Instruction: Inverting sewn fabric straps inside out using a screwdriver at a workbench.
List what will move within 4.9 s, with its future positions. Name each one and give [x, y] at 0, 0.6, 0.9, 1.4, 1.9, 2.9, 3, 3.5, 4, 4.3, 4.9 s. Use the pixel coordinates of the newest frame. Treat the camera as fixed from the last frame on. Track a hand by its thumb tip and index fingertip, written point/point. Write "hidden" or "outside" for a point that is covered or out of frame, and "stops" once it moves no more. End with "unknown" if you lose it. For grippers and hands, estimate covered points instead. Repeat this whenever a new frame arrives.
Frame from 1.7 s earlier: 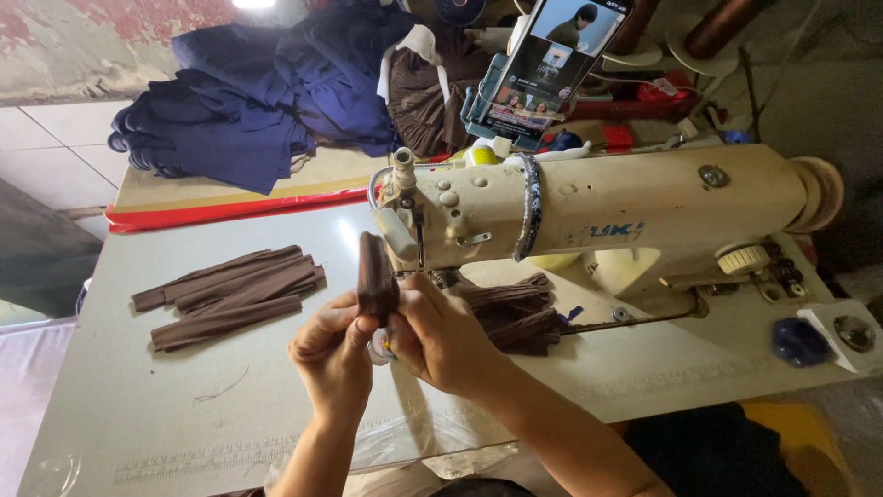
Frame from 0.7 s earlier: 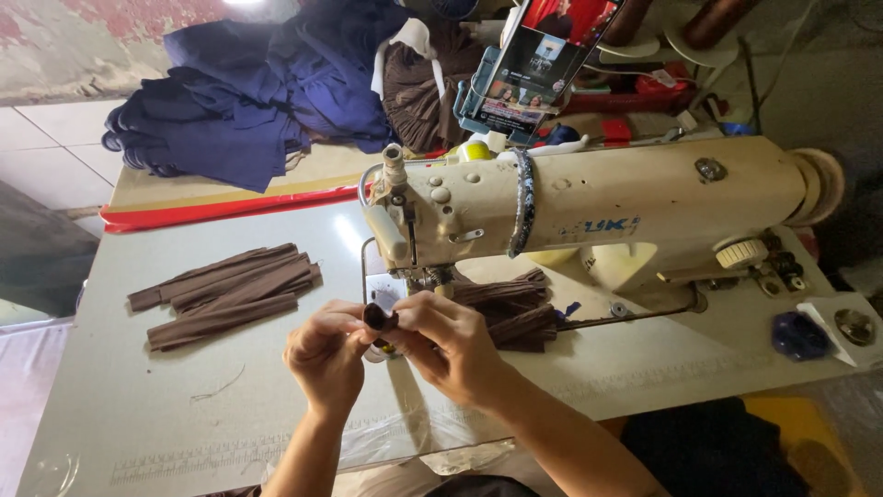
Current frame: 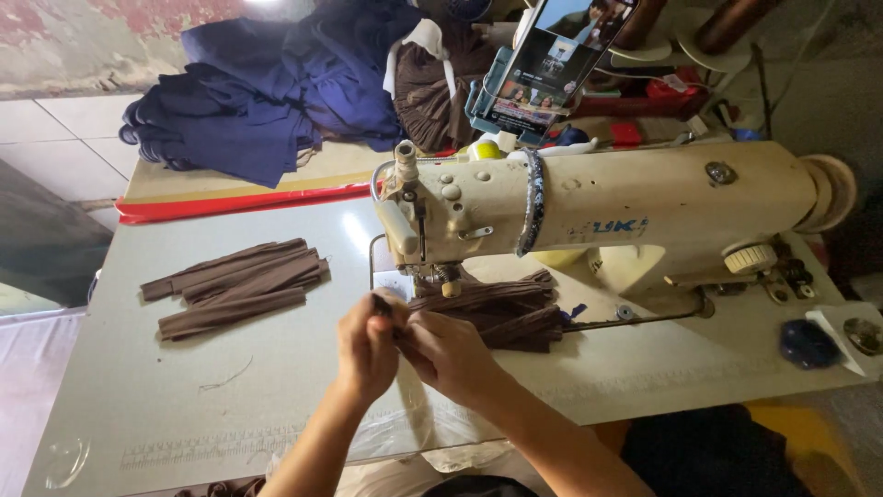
screwdriver with yellow and black handle: [377, 350] [364, 353] [366, 377] [372, 393] [389, 391] [511, 385] [550, 391] [585, 309] [558, 348] [508, 355] [530, 331]
brown fabric strap: [382, 306] [267, 309] [283, 350] [282, 360] [252, 348] [481, 449] [481, 434] [489, 344] stops
brown fabric strap: [232, 313] [232, 313] [232, 313] [232, 313] [232, 313] [232, 313] [232, 313] [220, 314] [186, 273] [436, 422] [461, 411]
left hand: [381, 323]/[410, 323] [324, 349]/[360, 354] [244, 354]/[293, 355] [262, 366]/[308, 354] [266, 336]/[275, 321] [490, 474]/[490, 402] [482, 459]/[493, 441] [283, 299]/[287, 289] [167, 247]/[161, 234] [444, 425]/[429, 406] [454, 403]/[447, 391]
right hand: [403, 344]/[408, 342] [375, 387]/[376, 361] [407, 407]/[403, 394] [416, 424]/[407, 398] [428, 424]/[426, 402] [506, 460]/[529, 436] [517, 446]/[542, 428] [553, 343]/[570, 327] [526, 380]/[537, 359] [472, 456]/[508, 427] [481, 409]/[506, 392]

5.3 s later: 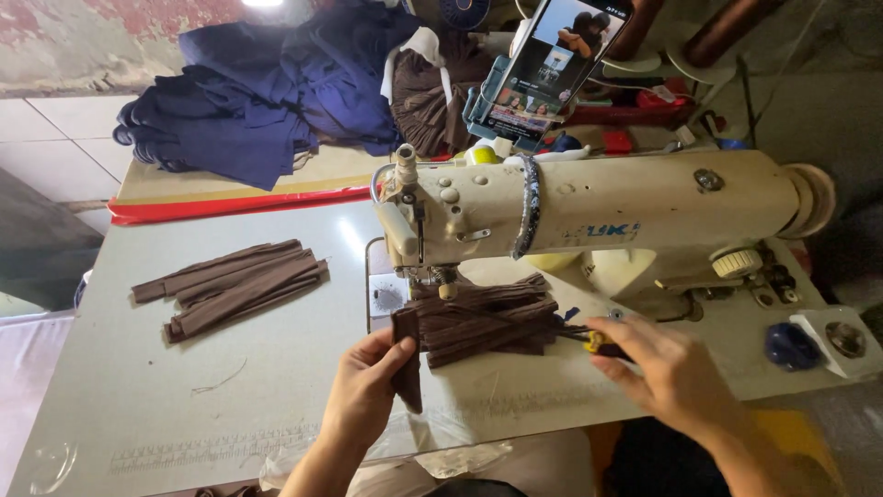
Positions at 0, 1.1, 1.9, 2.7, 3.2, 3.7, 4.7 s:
screwdriver with yellow and black handle: [579, 338] [570, 344] [579, 343] [578, 354] [566, 368] [564, 377] [554, 403]
brown fabric strap: [407, 359] [446, 363] [434, 368] [451, 381] [443, 391] [425, 413] [447, 427]
left hand: [407, 345]/[416, 340] [441, 337]/[449, 347] [450, 342]/[455, 347] [455, 368]/[472, 370] [468, 382]/[475, 374] [457, 398]/[452, 400] [464, 426]/[466, 428]
right hand: [596, 353]/[590, 316] [615, 356]/[610, 321] [628, 352]/[619, 319] [627, 358]/[620, 331] [612, 370]/[604, 347] [605, 384]/[598, 355] [585, 413]/[581, 387]

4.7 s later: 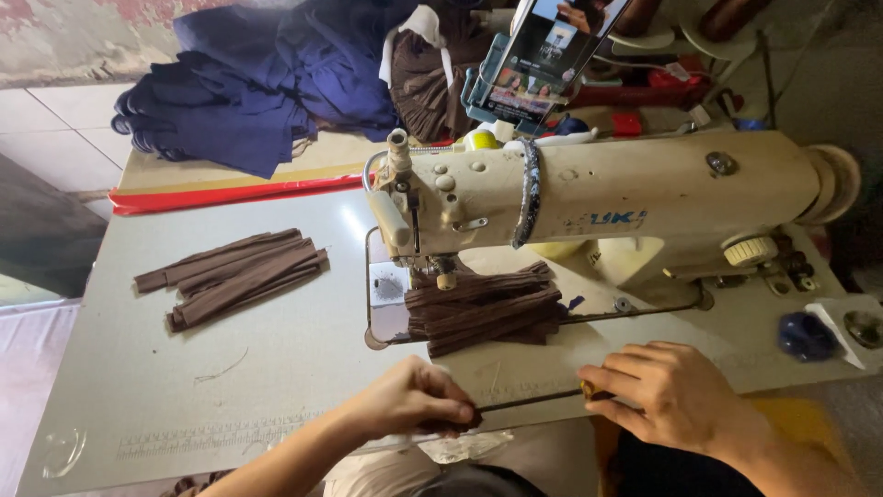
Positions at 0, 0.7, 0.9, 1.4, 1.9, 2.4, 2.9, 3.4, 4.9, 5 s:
screwdriver with yellow and black handle: [559, 395] [476, 387] [407, 345] [362, 320] [380, 323] [404, 326] [390, 328] hidden [382, 330] [382, 324]
brown fabric strap: [448, 418] [397, 355] [326, 287] [320, 255] [385, 270] [408, 256] [391, 256] [394, 274] [415, 252] [419, 244]
left hand: [467, 417]/[469, 419] [415, 366]/[434, 365] [243, 365]/[257, 399] [316, 260]/[355, 262] [398, 308]/[422, 270] [381, 303]/[420, 266] [398, 288]/[388, 294] [389, 303]/[397, 283] [390, 279]/[391, 262] [393, 268]/[393, 262]
right hand: [591, 404]/[586, 379] [497, 413]/[494, 396] [419, 378]/[411, 353] [362, 355]/[366, 306] [407, 306]/[407, 288] [410, 305]/[418, 306] [412, 295]/[413, 290] [404, 300]/[402, 295] [383, 291]/[405, 299] [392, 289]/[410, 295]

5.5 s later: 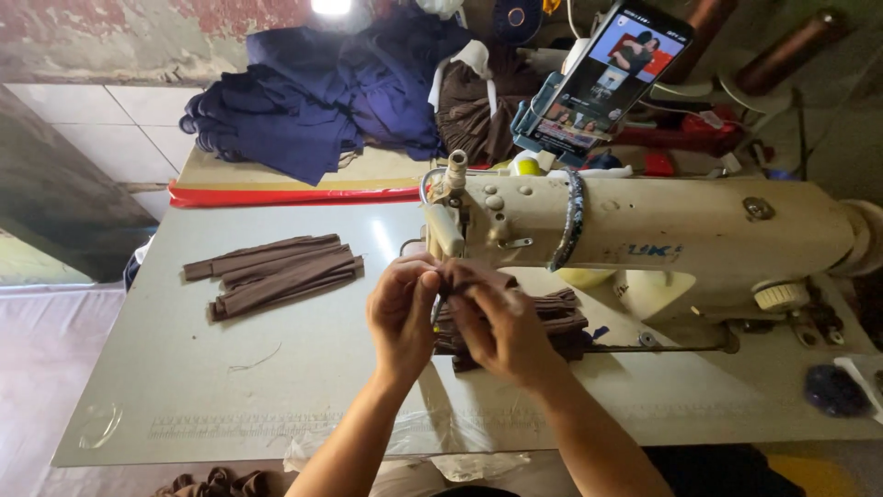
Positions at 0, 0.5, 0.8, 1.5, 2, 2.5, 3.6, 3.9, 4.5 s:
screwdriver with yellow and black handle: [436, 320] [416, 330] [405, 335] [385, 344] [411, 388] [439, 398] [660, 337] [660, 345] [606, 402]
brown fabric strap: [462, 279] [467, 288] [446, 293] [334, 306] [307, 344] [334, 327] [508, 361] [508, 350] [508, 350]
brown fabric strap: [286, 282] [286, 282] [286, 282] [286, 282] [286, 282] [286, 282] [286, 282] [286, 282] [269, 275]
left hand: [436, 269]/[440, 272] [443, 311]/[447, 313] [423, 321]/[427, 325] [350, 322]/[376, 327] [294, 343]/[331, 356] [337, 324]/[372, 318] [428, 410]/[437, 359] [329, 424]/[351, 402] [336, 264]/[332, 256]
right hand: [449, 298]/[448, 301] [440, 302]/[459, 312] [427, 326]/[447, 336] [398, 364]/[399, 349] [440, 418]/[444, 389] [473, 434]/[465, 409] [565, 386]/[598, 391] [578, 351]/[607, 349] [545, 409]/[560, 422]

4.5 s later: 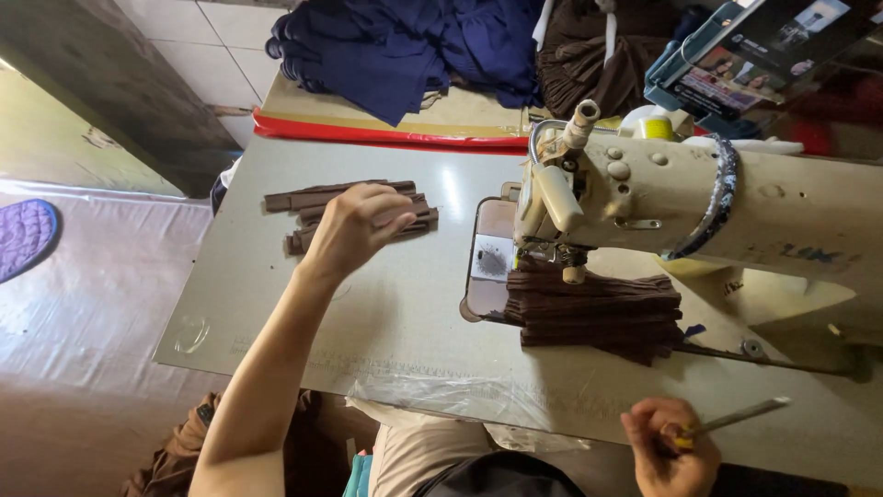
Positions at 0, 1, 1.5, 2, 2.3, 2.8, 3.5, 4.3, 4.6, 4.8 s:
screwdriver with yellow and black handle: [711, 427] [652, 391] [654, 383] [648, 379] [647, 377] [645, 379] [667, 413] [673, 400] [655, 401] [651, 409]
brown fabric strap: [352, 228] [536, 354] [536, 374] [525, 370] [522, 367] [521, 365] [542, 399] [547, 398] [567, 394] [540, 398]
left hand: [415, 219]/[410, 210] [493, 334]/[500, 334] [504, 339]/[512, 340] [504, 333]/[509, 343] [505, 333]/[507, 343] [506, 334]/[508, 345] [539, 389]/[541, 390] [546, 379]/[552, 379] [575, 404]/[588, 396] [554, 401]/[560, 380]
right hand: [629, 416]/[646, 435] [698, 425]/[714, 391] [704, 416]/[719, 381] [703, 413]/[719, 378] [705, 411]/[718, 375] [701, 409]/[714, 378] [735, 430]/[740, 397] [728, 423]/[733, 389] [702, 423]/[705, 389] [697, 436]/[701, 406]

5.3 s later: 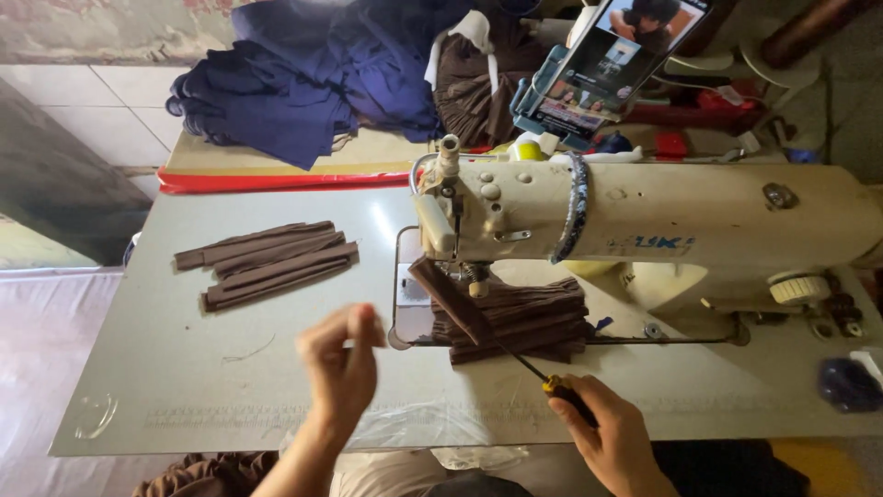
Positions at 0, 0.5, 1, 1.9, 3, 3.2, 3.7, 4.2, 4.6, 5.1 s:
screwdriver with yellow and black handle: [534, 370] [448, 397] [442, 388] [436, 395] [648, 364] [641, 374] [599, 414] [560, 453] [511, 358] [449, 363]
brown fabric strap: [450, 300] [384, 328] [371, 340] [358, 343] [482, 397] [488, 350] [488, 350] [488, 350] [488, 350] hidden
brown fabric strap: [284, 269] [284, 269] [284, 269] [284, 269] [284, 269] [276, 282] [222, 232] [369, 353] [429, 415] [359, 383]
left hand: [377, 309]/[394, 339] [388, 337]/[423, 351] [342, 319]/[380, 331] [351, 347]/[382, 349] [447, 400]/[457, 399] [319, 268]/[324, 258] [225, 234]/[204, 235] [368, 341]/[372, 342] [435, 426]/[429, 405] [348, 371]/[357, 367]
right hand: [549, 407]/[553, 386] [475, 424]/[463, 433] [459, 423]/[460, 413] [462, 424]/[456, 437] [550, 411]/[588, 402] [562, 391]/[591, 402] unknown

